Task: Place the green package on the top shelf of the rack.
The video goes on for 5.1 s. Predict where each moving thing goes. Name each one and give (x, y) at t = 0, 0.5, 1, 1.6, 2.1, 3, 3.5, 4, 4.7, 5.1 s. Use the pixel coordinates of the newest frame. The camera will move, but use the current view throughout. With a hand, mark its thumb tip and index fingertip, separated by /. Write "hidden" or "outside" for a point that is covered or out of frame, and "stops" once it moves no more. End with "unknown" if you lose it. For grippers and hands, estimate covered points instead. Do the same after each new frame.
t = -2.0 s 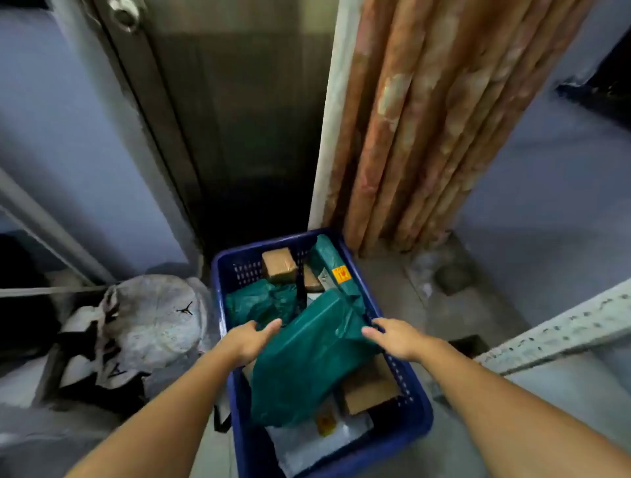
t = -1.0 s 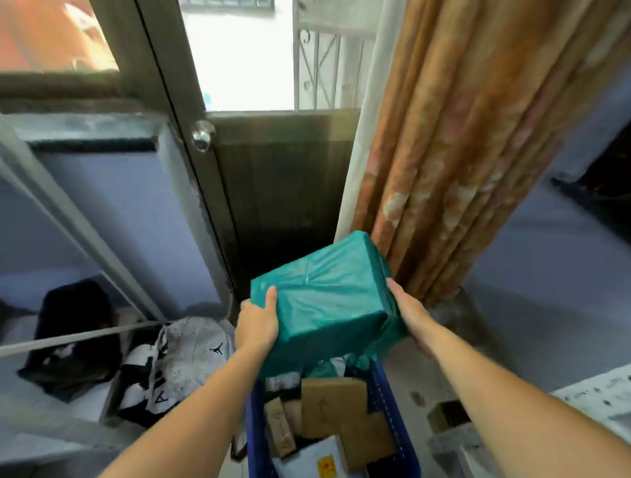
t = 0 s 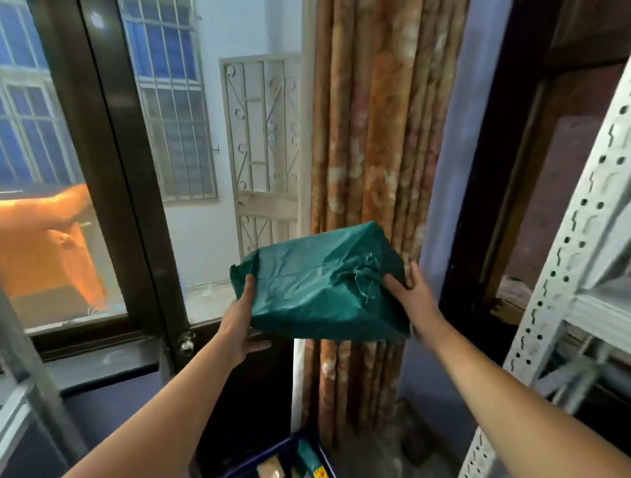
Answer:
large green plastic-wrapped package: (323, 286) (348, 368) outside outside outside outside hidden hidden hidden hidden
left hand: (255, 275)/(259, 299) (284, 285)/(295, 287) (407, 305)/(419, 310) outside unknown
right hand: (377, 273)/(394, 259) (438, 362)/(402, 360) unknown

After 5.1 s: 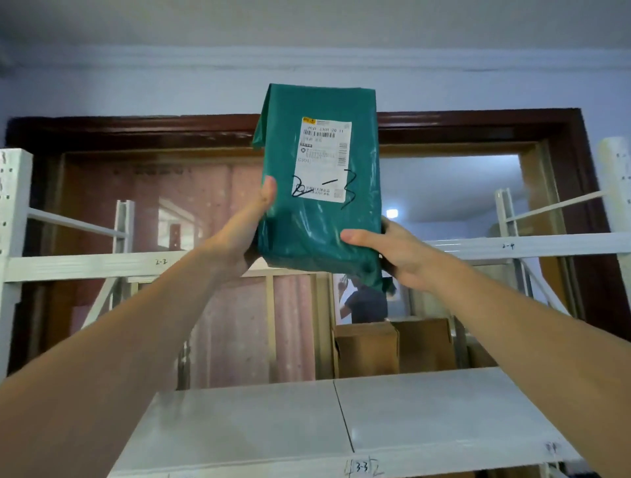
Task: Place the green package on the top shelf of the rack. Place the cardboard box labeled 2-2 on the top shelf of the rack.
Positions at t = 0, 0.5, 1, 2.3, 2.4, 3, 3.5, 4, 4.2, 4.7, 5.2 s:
large green plastic-wrapped package: (320, 179) (306, 172) (303, 195) (301, 202) (304, 198) (304, 198) (304, 198) hidden hidden hidden hidden
left hand: (278, 176)/(300, 196) (301, 219)/(274, 195) (296, 234)/(275, 218) (294, 229)/(286, 224) (296, 233)/(282, 226) (318, 390)/(281, 361) outside outside unknown
right hand: (341, 240)/(342, 220) (323, 217)/(328, 198) (315, 236)/(326, 224) (325, 234)/(349, 235) (326, 236)/(345, 230) (386, 382)/(380, 344) outside outside outside outside outside

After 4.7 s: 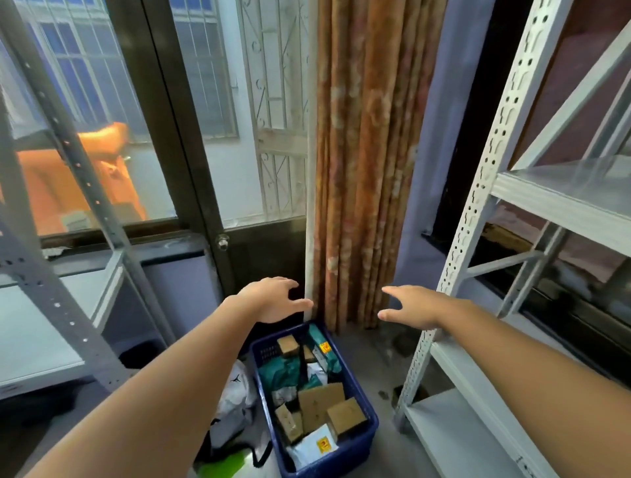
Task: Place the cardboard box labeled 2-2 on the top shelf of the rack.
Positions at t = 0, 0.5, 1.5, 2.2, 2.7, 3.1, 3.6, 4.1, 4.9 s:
cardboard box labeled 2-2: (346, 417) (346, 417) (346, 417) (339, 416) (327, 384) (313, 278) (329, 160) (401, 130) outside
left hand: (314, 301)/(296, 280) (303, 292)/(285, 281) (316, 335)/(304, 329) (337, 408)/(330, 419) (318, 382)/(317, 386) (294, 273)/(303, 280) (328, 176)/(322, 168) (388, 145)/(397, 129) outside
right hand: (376, 312)/(383, 284) (350, 289)/(351, 271) (339, 345)/(345, 335) (338, 405)/(346, 403) (333, 368)/(339, 382) (324, 273)/(323, 285) (339, 175)/(343, 163) (403, 148)/(427, 122) outside

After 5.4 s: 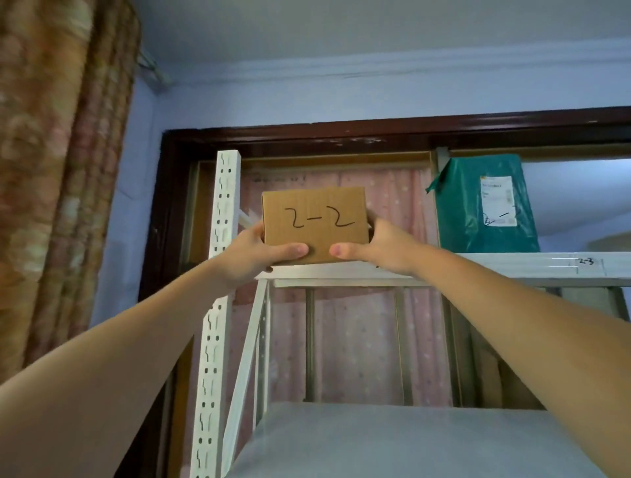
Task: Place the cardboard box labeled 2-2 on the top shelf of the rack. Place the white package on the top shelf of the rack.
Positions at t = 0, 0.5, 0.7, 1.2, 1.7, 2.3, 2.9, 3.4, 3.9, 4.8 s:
cardboard box labeled 2-2: (315, 225) (299, 221) (303, 224) (299, 228) (295, 234) (291, 235) (292, 233) (292, 233) (292, 233) hidden
left hand: (310, 248)/(301, 229) (294, 239)/(288, 218) (297, 240)/(291, 222) (302, 242)/(275, 237) (288, 245)/(271, 240) (290, 251)/(271, 245) (281, 262)/(264, 248) (398, 446)/(360, 399) outside unknown
right hand: (329, 250)/(339, 211) (309, 244)/(315, 215) (313, 246)/(320, 216) (303, 249)/(316, 239) (311, 252)/(321, 250) (316, 249)/(333, 249) (362, 269)/(378, 261) (481, 419)/(475, 385) outside unknown

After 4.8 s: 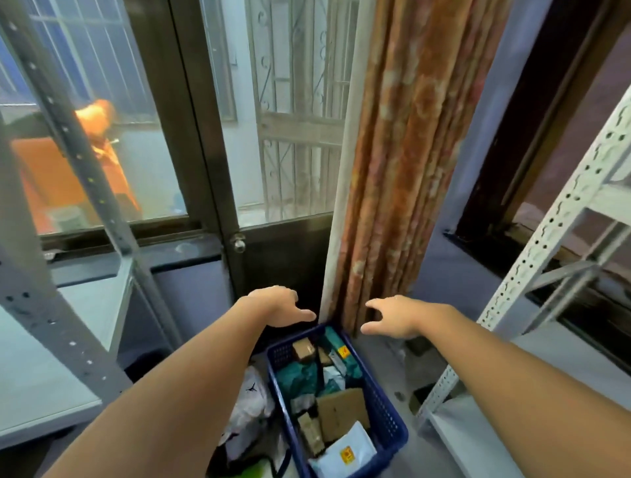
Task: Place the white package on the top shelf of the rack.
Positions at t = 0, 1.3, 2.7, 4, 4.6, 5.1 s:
white mailer package with yellow sticker: (343, 454) (343, 454) (339, 394) (465, 172) outside outside
left hand: (316, 313)/(294, 298) (332, 364)/(318, 365) (327, 394)/(323, 409) (433, 147)/(429, 172) outside outside
right hand: (359, 325)/(367, 299) (362, 372)/(366, 363) (349, 382)/(355, 384) (538, 163)/(524, 181) outside unknown

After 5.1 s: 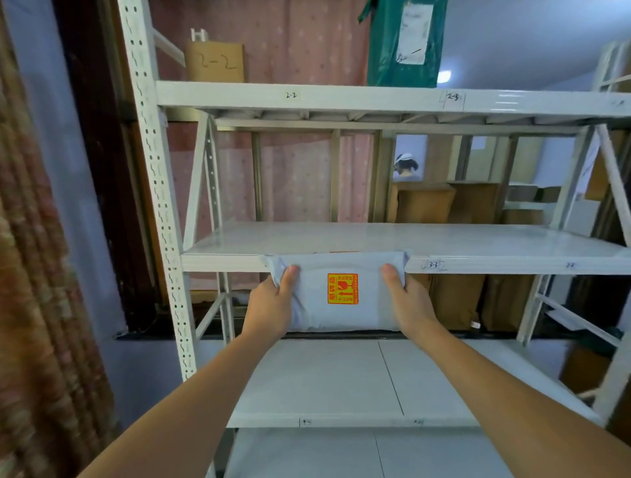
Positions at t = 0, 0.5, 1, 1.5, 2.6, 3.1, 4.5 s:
white mailer package with yellow sticker: (337, 291) (350, 261) (335, 256) (332, 249) (433, 240) (478, 185) (512, 62)
left hand: (291, 265)/(295, 287) (303, 236)/(305, 254) (281, 215)/(304, 236) (300, 239)/(297, 240) (391, 203)/(387, 232) (439, 151)/(427, 177) (469, 69)/(458, 64)
right hand: (386, 263)/(376, 275) (390, 252)/(394, 247) (370, 287)/(376, 251) (410, 252)/(406, 257) (489, 220)/(474, 233) (536, 167)/(518, 189) (528, 73)/(521, 71)

